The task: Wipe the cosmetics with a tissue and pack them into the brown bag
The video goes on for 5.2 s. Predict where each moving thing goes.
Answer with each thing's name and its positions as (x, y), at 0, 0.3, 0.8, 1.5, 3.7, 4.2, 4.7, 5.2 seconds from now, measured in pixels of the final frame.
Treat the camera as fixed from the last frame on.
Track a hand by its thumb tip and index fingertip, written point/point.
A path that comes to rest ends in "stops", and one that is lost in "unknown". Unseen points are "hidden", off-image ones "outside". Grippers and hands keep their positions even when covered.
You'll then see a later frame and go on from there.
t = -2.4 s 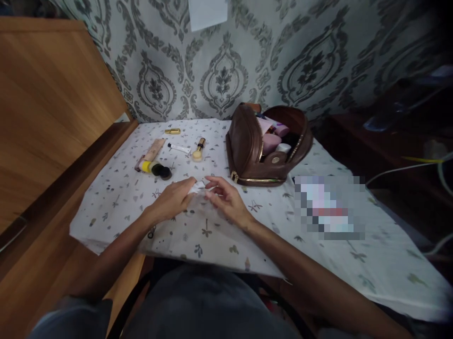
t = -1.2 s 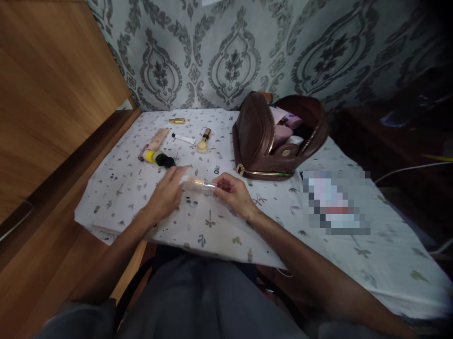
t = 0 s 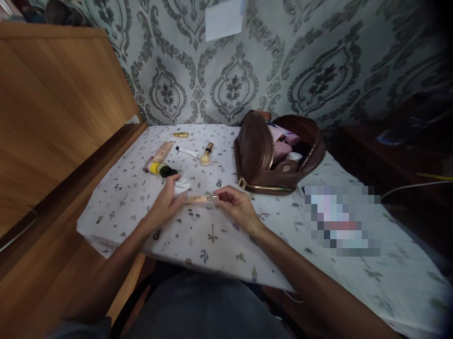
white tissue: (181, 185) (209, 199) (207, 199) (203, 199) hidden hidden (229, 188) (226, 190)
slim beige cosmetic tube: (199, 199) (215, 199) (212, 199) (211, 198) (281, 98) (268, 110) hidden hidden
left hand: (184, 194)/(183, 177) (205, 200)/(207, 193) (203, 196)/(207, 192) (198, 203)/(201, 192) unknown
right hand: (212, 200)/(213, 195) (212, 202)/(216, 199) (210, 203)/(213, 200) (210, 201)/(218, 201) (288, 81)/(282, 95) (268, 115)/(268, 121) (274, 114)/(265, 115) (276, 115)/(266, 119)

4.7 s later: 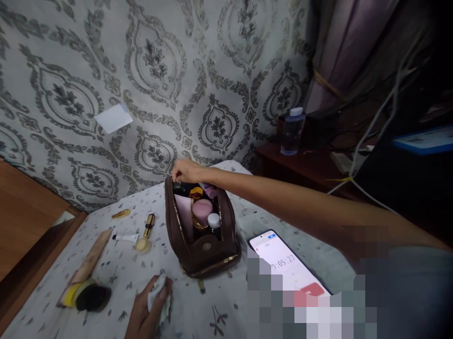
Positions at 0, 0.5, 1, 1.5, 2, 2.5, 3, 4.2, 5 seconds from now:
white tissue: (159, 297) (160, 298) (157, 302) (126, 267) (127, 294) (127, 330) (102, 325) outside (132, 337)
white tube with black cap: (125, 237) (125, 237) (125, 237) (125, 237) (131, 236) (151, 303) (137, 296) (140, 322) (146, 322)
left hand: (167, 287)/(168, 280) (165, 290)/(167, 280) (164, 289)/(170, 292) (131, 256)/(142, 253) (119, 249)/(125, 243) (119, 334)/(136, 322) (80, 305)/(115, 295) outside outside/(134, 326)
right hand: (180, 179)/(175, 182) (184, 179)/(177, 184) (179, 181)/(175, 183) (178, 186)/(179, 186) (136, 301)/(135, 309) outside/(123, 319) outside/(126, 310) outside/(131, 324) outside

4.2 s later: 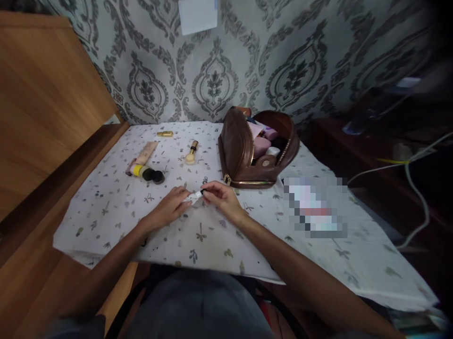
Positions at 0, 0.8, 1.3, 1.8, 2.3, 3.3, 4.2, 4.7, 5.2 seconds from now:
white tissue: (188, 200) (196, 198) (161, 181) (172, 198) (179, 202) (195, 201) (189, 199) (180, 213) (202, 209)
white tube with black cap: (195, 196) (200, 197) (188, 195) (189, 195) (196, 194) (200, 199) (202, 193) (193, 202) (221, 189)
left hand: (192, 202)/(195, 201) (194, 200)/(196, 194) (165, 182)/(167, 176) (173, 193)/(175, 196) (189, 203)/(194, 193) (194, 204)/(191, 202) (196, 190)/(195, 179) (197, 188)/(190, 194) (214, 182)/(206, 190)
right hand: (203, 194)/(202, 189) (199, 195)/(206, 198) (198, 199)/(201, 194) (199, 197)/(201, 194) (205, 189)/(207, 185) (198, 196)/(207, 201) (200, 199)/(200, 203) (203, 201)/(193, 193) (248, 185)/(246, 188)

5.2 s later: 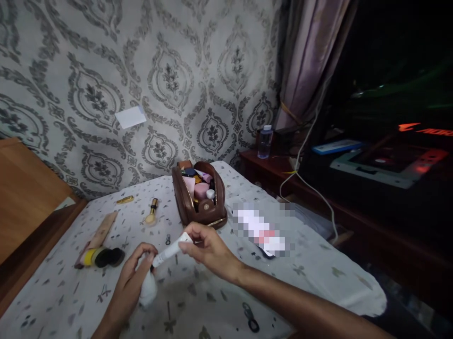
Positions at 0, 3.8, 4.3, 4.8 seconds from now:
white tissue: (148, 287) hidden hidden (177, 259)
right hand: (176, 245)/(183, 245) (188, 171)/(184, 174) (189, 172)/(186, 174) (185, 174)/(186, 172)

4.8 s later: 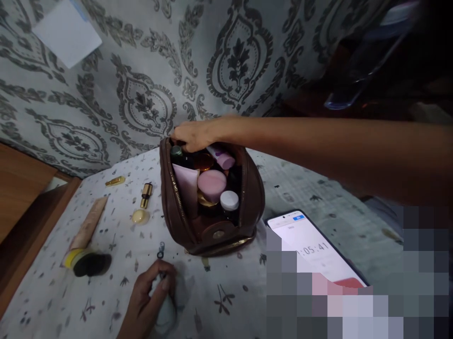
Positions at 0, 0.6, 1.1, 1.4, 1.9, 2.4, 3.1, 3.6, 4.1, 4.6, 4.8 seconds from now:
white tissue: (163, 306) (162, 304) (155, 316) (154, 322) (114, 239) (127, 234) (130, 232) (135, 232) (137, 239) stops
brown leather cosmetic bag: (212, 196) (212, 196) (212, 196) (212, 196) (212, 196) (212, 196) (212, 196) (212, 196) (207, 190) (203, 193) (202, 195)
left hand: (168, 274)/(169, 286) (169, 275)/(175, 280) (163, 279)/(172, 283) (161, 286)/(171, 287) (119, 235)/(123, 224) (130, 232)/(129, 221) (137, 230)/(129, 214) (140, 226)/(136, 214) (143, 226)/(137, 214) (139, 226)/(135, 214) (138, 226)/(135, 215)
right hand: (181, 152)/(181, 148) (183, 149)/(176, 150) (187, 133)/(179, 138) (137, 174)/(118, 183) (140, 288)/(129, 291) (150, 285)/(149, 279) (153, 287)/(144, 291) (192, 257)/(171, 240) (222, 270)/(198, 257) (228, 282)/(198, 270) (228, 289)/(197, 273)

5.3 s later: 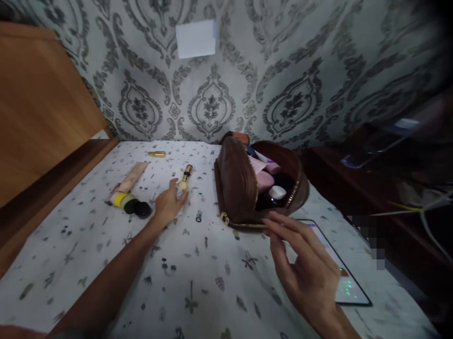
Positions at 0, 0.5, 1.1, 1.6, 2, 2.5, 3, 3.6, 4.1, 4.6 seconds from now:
white tissue: (178, 195) (147, 191) (103, 185) (114, 212) (125, 239) (144, 242) (154, 237) (163, 233) (160, 232) (157, 231)
small jar with yellow lid: (119, 199) (119, 199) (119, 199) (118, 202) (139, 232) (170, 249) (175, 253) (176, 239) (189, 249) (183, 240)
left hand: (185, 192)/(178, 180) (184, 191)/(181, 184) (109, 187)/(117, 181) (118, 207)/(122, 193) (138, 241)/(139, 223) (154, 241)/(160, 234) (184, 232)/(187, 230) (154, 209)/(174, 214) (190, 248)/(198, 233) (161, 203)/(164, 212)
right hand: (272, 235)/(261, 221) (196, 232)/(184, 233) (186, 232)/(182, 232) (187, 233)/(182, 234) (167, 253)/(165, 237) (169, 260)/(170, 238) (168, 270)/(170, 243) (175, 261)/(176, 235) (185, 243)/(183, 245) (184, 246)/(186, 234)

